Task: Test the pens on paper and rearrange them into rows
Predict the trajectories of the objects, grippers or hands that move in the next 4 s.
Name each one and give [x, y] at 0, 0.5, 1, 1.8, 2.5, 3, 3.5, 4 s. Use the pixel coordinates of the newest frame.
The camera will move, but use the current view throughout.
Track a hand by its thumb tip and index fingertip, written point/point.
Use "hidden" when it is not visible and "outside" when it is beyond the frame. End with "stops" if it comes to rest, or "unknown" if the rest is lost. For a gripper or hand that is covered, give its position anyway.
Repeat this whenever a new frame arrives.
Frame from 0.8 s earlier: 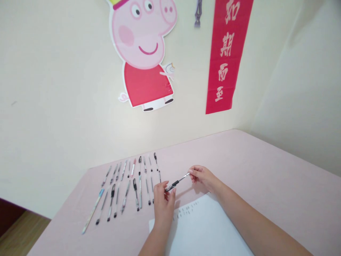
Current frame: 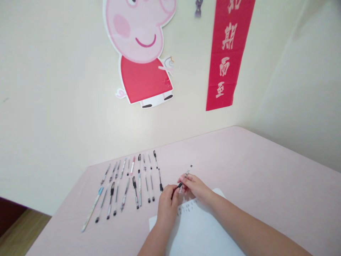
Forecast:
clear pen with black grip: [185, 177] [186, 177] [186, 177] [194, 170] [191, 169] [186, 177] stops
pen cap with black clip: [175, 191] hidden hidden [182, 192] [180, 192] [177, 194] [179, 192] [179, 191]
left hand: [178, 190]/[181, 191] [180, 189]/[183, 195] [179, 190]/[181, 197] [179, 192]/[181, 200] [181, 196]/[183, 190] [179, 192]/[180, 193] [177, 191]/[178, 194] [177, 192]/[179, 196]
right hand: [180, 177]/[179, 183] [181, 177]/[180, 185] [182, 175]/[180, 184] [193, 166]/[190, 175] [188, 168]/[186, 176] [181, 179]/[179, 184] [182, 178]/[185, 181] [182, 178]/[186, 181]

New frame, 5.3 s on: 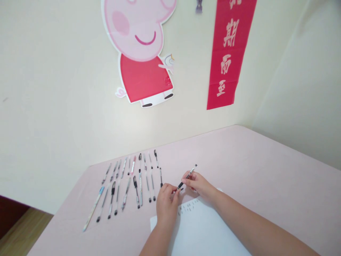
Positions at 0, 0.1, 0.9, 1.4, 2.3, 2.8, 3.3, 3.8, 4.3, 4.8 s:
clear pen with black grip: [187, 177] [187, 177] [188, 176] [189, 173] [202, 160] [201, 162] [190, 172] [194, 169] [190, 176] [192, 175]
pen cap with black clip: [181, 190] [181, 190] [181, 189] [181, 189] [180, 191] [180, 190] [177, 193] [181, 190] [180, 187] [184, 178]
black ink refill: hidden hidden hidden hidden [185, 187] [180, 185] [183, 180] [191, 175] [189, 183] [191, 184]
left hand: [177, 191]/[178, 194] [177, 190]/[178, 194] [178, 190]/[179, 193] [178, 190]/[179, 192] [180, 194]/[183, 197] [176, 192]/[180, 195] [179, 191]/[180, 192] [179, 195]/[182, 193] [178, 191]/[180, 194] [186, 179]/[182, 181]
right hand: [182, 180]/[185, 182] [183, 181]/[183, 179] [183, 177]/[188, 181] [185, 175]/[186, 176] [199, 160]/[200, 162] [197, 161]/[195, 162] [184, 171]/[188, 177] [188, 168]/[193, 173] [185, 178]/[190, 180] [189, 176]/[192, 179]

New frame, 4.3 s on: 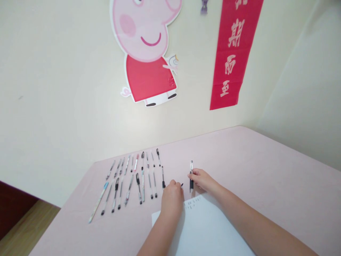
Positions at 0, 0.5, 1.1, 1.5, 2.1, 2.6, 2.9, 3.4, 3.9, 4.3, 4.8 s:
clear pen with black grip: [192, 175] [194, 174] [190, 175] [189, 174] [194, 166] [211, 147] [214, 143] [216, 140] stops
pen cap with black clip: [182, 185] [186, 177] [186, 177] hidden hidden hidden hidden hidden hidden hidden hidden
left hand: [179, 189]/[181, 191] [187, 178]/[184, 179] [182, 187]/[184, 183] [181, 199]/[185, 198] [181, 199]/[186, 200] [182, 197]/[188, 198] stops
right hand: [186, 176]/[192, 178] [191, 175]/[194, 178] [187, 179]/[190, 174] [185, 184]/[184, 177] [199, 173]/[194, 172] [212, 151]/[210, 152] [216, 146]/[213, 148] [218, 143]/[215, 143] [221, 144]/[216, 141] [214, 143]/[216, 140] [217, 142]/[216, 142]

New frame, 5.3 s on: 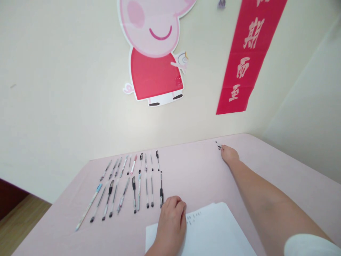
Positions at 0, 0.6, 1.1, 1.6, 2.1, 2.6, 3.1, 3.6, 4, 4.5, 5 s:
clear pen with black grip: [161, 188] [161, 188] [161, 188] [161, 188] [162, 189] [166, 187] [176, 184] [181, 184] [184, 183] [186, 182] [198, 173]
pen cap with black clip: [162, 201] [162, 201] [162, 201] [162, 201] [163, 201] [163, 198] [168, 194] [172, 202] [173, 201] [176, 200] [178, 198]
left hand: [180, 212]/[187, 211] [181, 212]/[188, 211] [164, 200]/[166, 194] [162, 200]/[162, 194] [162, 200]/[161, 192] [162, 201]/[163, 192] [167, 199]/[170, 195] [175, 201]/[176, 202] [177, 200]/[179, 206] [177, 202]/[178, 207] [176, 203]/[180, 198]
right hand: [222, 149]/[221, 147] [219, 148]/[224, 147] [174, 182]/[175, 179] [175, 208]/[175, 212] [174, 208]/[176, 213] [173, 208]/[176, 213] [176, 188]/[177, 200] [178, 185]/[179, 190] [182, 183]/[181, 188] [186, 180]/[184, 187] [197, 171]/[194, 177]

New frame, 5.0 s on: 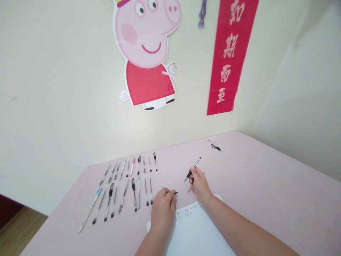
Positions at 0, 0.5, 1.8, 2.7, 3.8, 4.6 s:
clear pen with black grip: [193, 169] [184, 175] [181, 179] [183, 180] [182, 180] [180, 177]
right hand: [191, 167]/[189, 173] [182, 173]/[181, 178] [179, 177]/[177, 183] [179, 178]/[182, 180] [177, 179]/[179, 180] [178, 181]/[178, 177]

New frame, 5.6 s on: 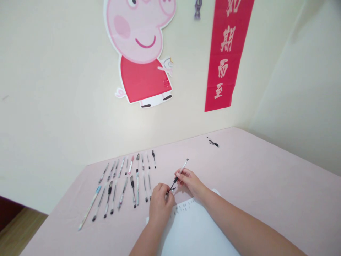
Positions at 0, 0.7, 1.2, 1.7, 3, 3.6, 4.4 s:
clear pen with black grip: [181, 171] [201, 158] [181, 174] [180, 176] [177, 180] [175, 182] [174, 180]
black ink refill: [170, 188] [176, 187] [172, 182] [174, 181] hidden hidden hidden
left hand: [169, 193]/[171, 195] [173, 195]/[175, 197] [168, 191]/[170, 194] [171, 191]/[172, 193] [172, 193]/[173, 189] [166, 194]/[169, 182] [163, 192]/[165, 180]
right hand: [177, 174]/[176, 175] [197, 157]/[196, 161] [174, 178]/[173, 177] [173, 178]/[176, 181] [178, 188]/[177, 181] [174, 194]/[175, 185] [170, 193]/[168, 180]

